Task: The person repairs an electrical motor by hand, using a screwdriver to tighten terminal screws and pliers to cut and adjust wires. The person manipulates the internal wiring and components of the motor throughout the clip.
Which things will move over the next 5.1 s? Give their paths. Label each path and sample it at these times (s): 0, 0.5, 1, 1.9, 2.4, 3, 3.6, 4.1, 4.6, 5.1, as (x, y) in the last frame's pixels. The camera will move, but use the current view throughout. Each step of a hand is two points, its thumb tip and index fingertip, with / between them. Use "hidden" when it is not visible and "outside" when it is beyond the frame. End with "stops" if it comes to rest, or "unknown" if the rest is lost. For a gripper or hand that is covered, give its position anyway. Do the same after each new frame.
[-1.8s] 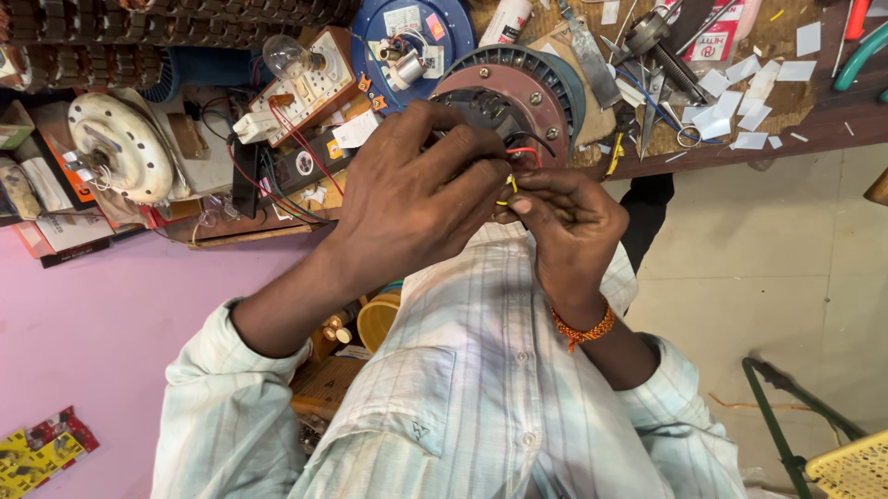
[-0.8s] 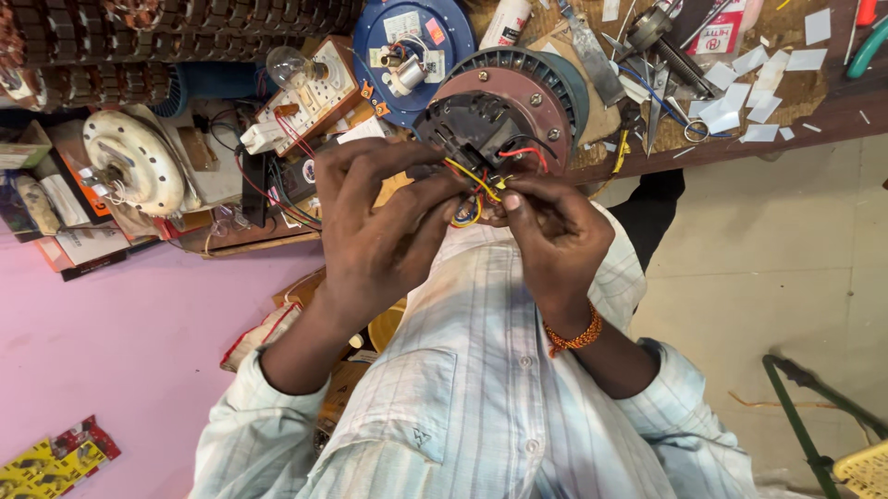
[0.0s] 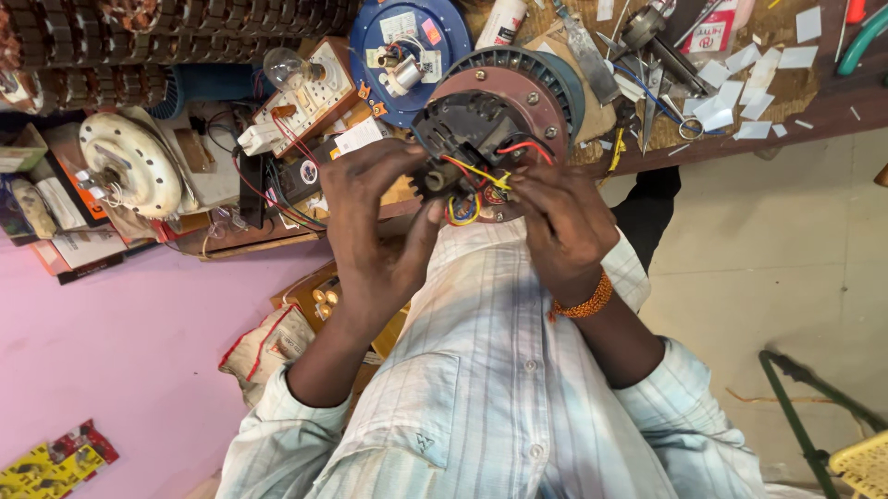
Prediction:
yellow motor wire: (486, 175) (483, 174) (459, 173) (457, 178) (465, 177) (469, 175) (463, 191) (506, 177) (494, 176) (501, 145)
left hand: (439, 201)/(414, 155) (425, 236)/(343, 175) (359, 338)/(305, 281) (380, 332)/(391, 255) (346, 329)/(315, 238) (334, 330)/(296, 252) (448, 292)/(436, 243) (481, 183)/(513, 150) (495, 170)/(506, 147) (490, 157)/(497, 133)
right hand: (522, 190)/(525, 180) (518, 177)/(519, 176) (495, 192)/(486, 182) (504, 195)/(485, 179) (491, 196)/(512, 183) (496, 179)/(506, 182) (485, 198)/(499, 200) (493, 188)/(525, 183) (516, 155)/(526, 168) (522, 164)/(541, 146)

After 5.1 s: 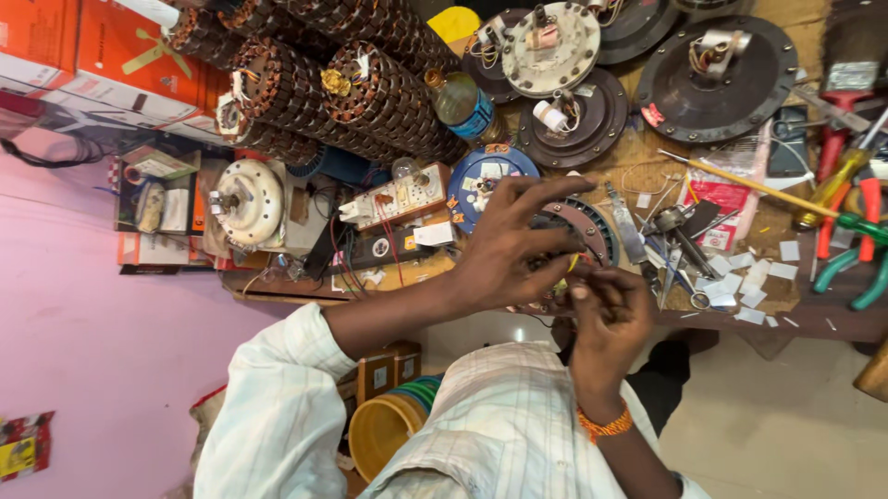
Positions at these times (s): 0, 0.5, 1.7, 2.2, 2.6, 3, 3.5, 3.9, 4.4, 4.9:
maroon and black fan motor: (562, 247) (562, 247) (562, 247) (564, 245) (564, 243) (562, 236) (562, 230) (552, 232) (549, 243) (547, 255)
yellow motor wire: (572, 263) (570, 279) (545, 287) (531, 285) (533, 282) (535, 277) (530, 279) (528, 283) (529, 282) (538, 278)
left hand: (565, 265)/(576, 250) (569, 272)/(572, 258) (515, 273)/(506, 235) (513, 299)/(482, 245) (526, 292)/(496, 234) (520, 283)/(486, 231) (521, 283)/(487, 227) (521, 290)/(491, 223) (484, 291)/(445, 223) (399, 318)/(397, 247)
right hand: (581, 285)/(598, 277) (574, 290)/(600, 285) (569, 307)/(585, 298) (555, 306)/(559, 297) (556, 297)/(563, 286) (556, 292)/(563, 280) (552, 297)/(559, 283) (565, 307)/(560, 283) (548, 300)/(561, 287) (568, 292)/(571, 286)

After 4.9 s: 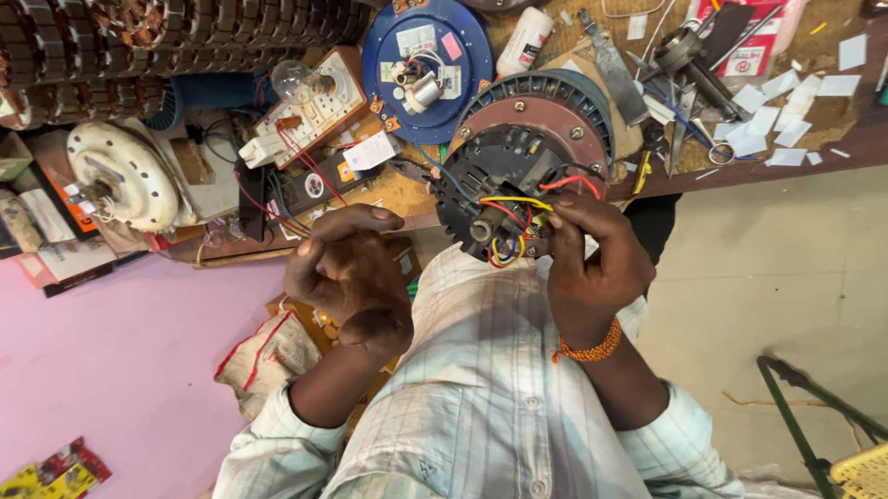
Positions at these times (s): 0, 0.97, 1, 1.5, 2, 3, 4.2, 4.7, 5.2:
maroon and black fan motor: (524, 169) (521, 179) (526, 175) (551, 196) (600, 167) (627, 160) (565, 173) (565, 173) (584, 169)
small green-handled screwdriver: hidden hidden hidden hidden hidden hidden (459, 173) (592, 308) (810, 134)
yellow motor wire: (519, 201) (537, 200) (535, 202) hidden hidden hidden (557, 167) stops
left hand: (347, 345)/(305, 245) (508, 267)/(545, 216) (509, 264)/(547, 211) (543, 227)/(570, 172) (571, 209)/(593, 173) (592, 158)/(597, 143) (456, 165)/(439, 155) (559, 322)/(551, 307) (556, 242)/(557, 199)
right hand: (563, 210)/(567, 204) (561, 194)/(567, 185) (562, 196)/(567, 186) (866, 152)/(857, 127) outside outside (826, 166)/(814, 154) (666, 346)/(636, 275) (846, 125)/(872, 48)

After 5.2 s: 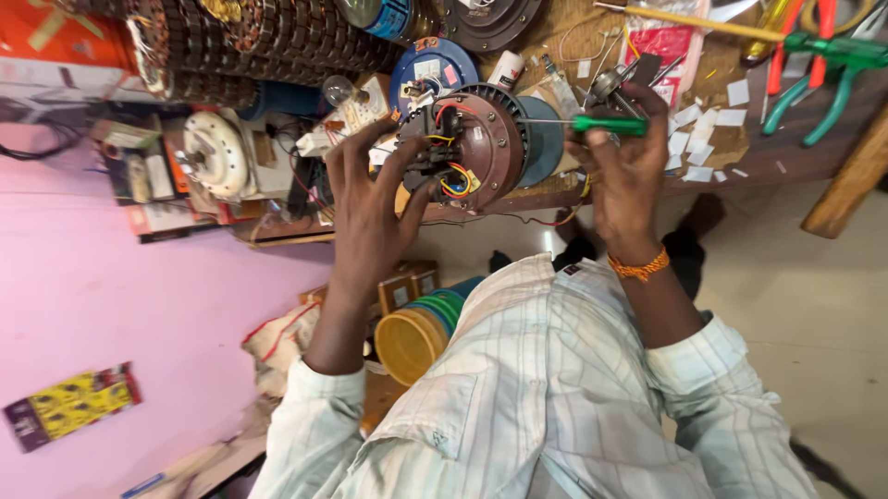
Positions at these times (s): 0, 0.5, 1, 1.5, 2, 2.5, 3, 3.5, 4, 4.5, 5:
maroon and black fan motor: (465, 146) (466, 146) (462, 150) (454, 150) (453, 151) (453, 150) (464, 141) (474, 135) (476, 133) (435, 161) (435, 161)
small green-handled screwdriver: (590, 125) (533, 154) (535, 167) (513, 177) (502, 176) (491, 167) (497, 168) (517, 165) (531, 163) (667, 122) (711, 139)
left hand: (430, 184)/(417, 144) (440, 172)/(449, 131) (430, 180)/(441, 149) (430, 180)/(435, 147) (428, 182)/(433, 146) (424, 183)/(431, 149) (434, 176)/(442, 141) (448, 170)/(452, 135) (449, 168)/(461, 127) (381, 154)/(340, 121) (391, 72)/(412, 67)
right hand: (595, 114)/(625, 74) (520, 146)/(548, 106) (526, 166)/(548, 135) (503, 178)/(523, 158) (496, 181)/(510, 165) (478, 178)/(487, 153) (486, 175)/(505, 142) (499, 167)/(528, 126) (510, 166)/(555, 126) (676, 117)/(704, 88) (749, 110)/(746, 92)

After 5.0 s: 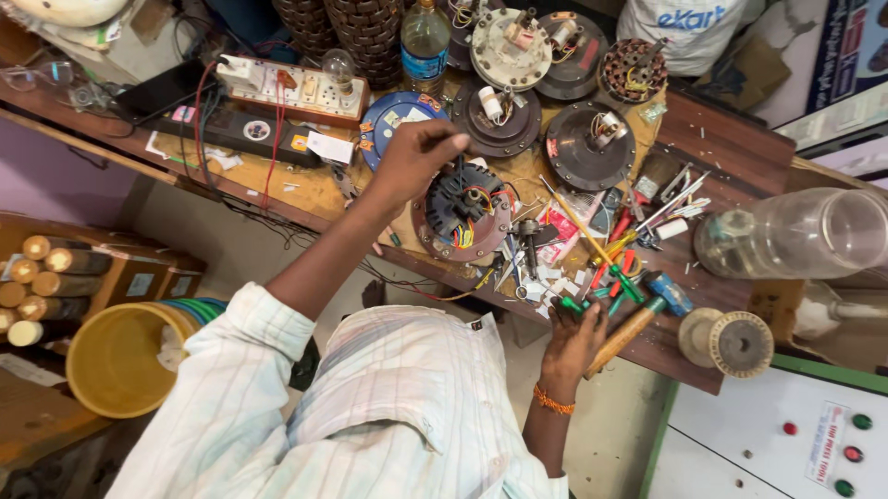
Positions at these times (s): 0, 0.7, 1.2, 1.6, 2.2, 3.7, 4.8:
maroon and black fan motor: (465, 208) (465, 208) (465, 208) (465, 208) (474, 221) (462, 221) (477, 226)
small green-handled screwdriver: (572, 305) (612, 299) (544, 248) (531, 242) (582, 310) (485, 268) (480, 266)
left hand: (467, 139)/(473, 146) (508, 192)/(530, 176) (510, 218)/(511, 206) (504, 222)/(503, 207) (447, 230)/(462, 199) (440, 207)/(429, 197) (455, 215)/(445, 206)
right hand: (599, 301)/(595, 291) (608, 293)/(610, 284) (518, 230)/(523, 224) (520, 225)/(524, 223) (597, 285)/(599, 270) (477, 264)/(486, 257) (474, 271)/(487, 270)

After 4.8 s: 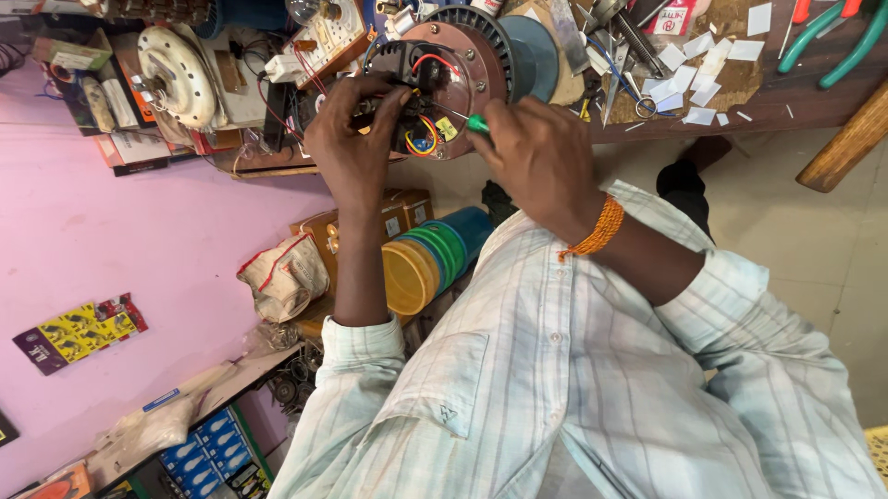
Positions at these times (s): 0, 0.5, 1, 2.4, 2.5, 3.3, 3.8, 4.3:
small green-handled screwdriver: (477, 123) (481, 112) (472, 120) (483, 114) (480, 117) (464, 108) (480, 109) (499, 113)
left hand: (403, 90)/(382, 90) (404, 90)/(385, 92) (406, 93)/(385, 90) (409, 89)/(390, 83) (408, 88)/(389, 80) (399, 101)/(385, 90) (406, 100)/(390, 94) (414, 105)/(394, 90)
right hand: (473, 135)/(491, 123) (469, 121)/(495, 110) (468, 119)/(495, 117) (474, 125)/(500, 116) (478, 130)/(498, 118) (468, 137)/(463, 99) (472, 124)/(463, 70) (492, 120)/(495, 94)

